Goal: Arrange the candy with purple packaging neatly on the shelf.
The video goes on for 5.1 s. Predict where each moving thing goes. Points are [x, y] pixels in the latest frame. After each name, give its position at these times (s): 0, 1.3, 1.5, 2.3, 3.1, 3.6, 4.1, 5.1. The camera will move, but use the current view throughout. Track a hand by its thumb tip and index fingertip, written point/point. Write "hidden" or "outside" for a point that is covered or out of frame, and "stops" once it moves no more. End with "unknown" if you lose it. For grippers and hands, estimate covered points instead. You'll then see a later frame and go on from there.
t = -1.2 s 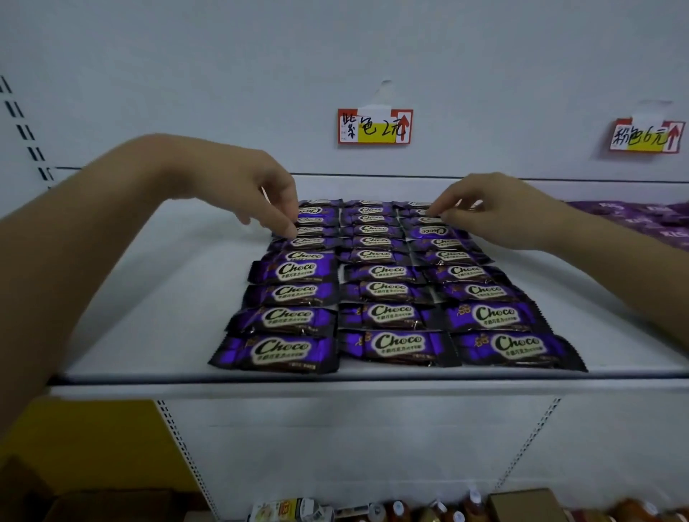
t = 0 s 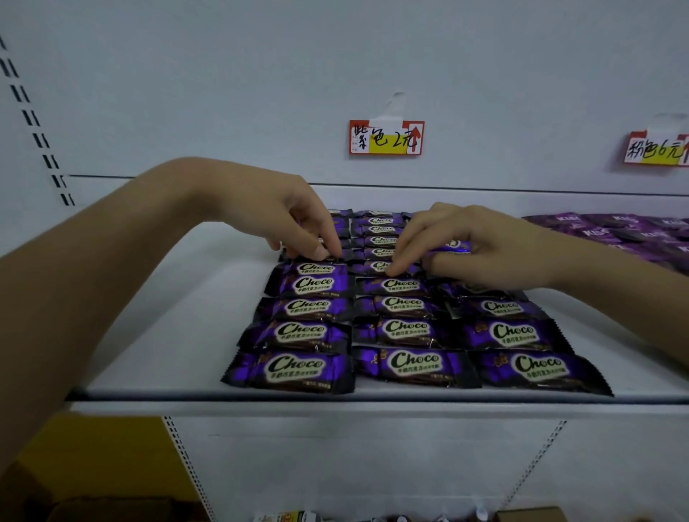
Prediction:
left hand: [328, 258]/[343, 261] [335, 273]/[342, 269] [336, 273]/[343, 271] [339, 273]/[357, 270] [334, 254]/[345, 256] [316, 210]/[328, 209] [319, 216]/[334, 228] [338, 209]/[335, 229]
right hand: [420, 266]/[383, 274] [416, 272]/[382, 282] [422, 271]/[383, 279] [418, 285]/[386, 288] [428, 249]/[395, 258] [426, 243]/[384, 251] [448, 207]/[422, 216] [448, 218]/[426, 218]

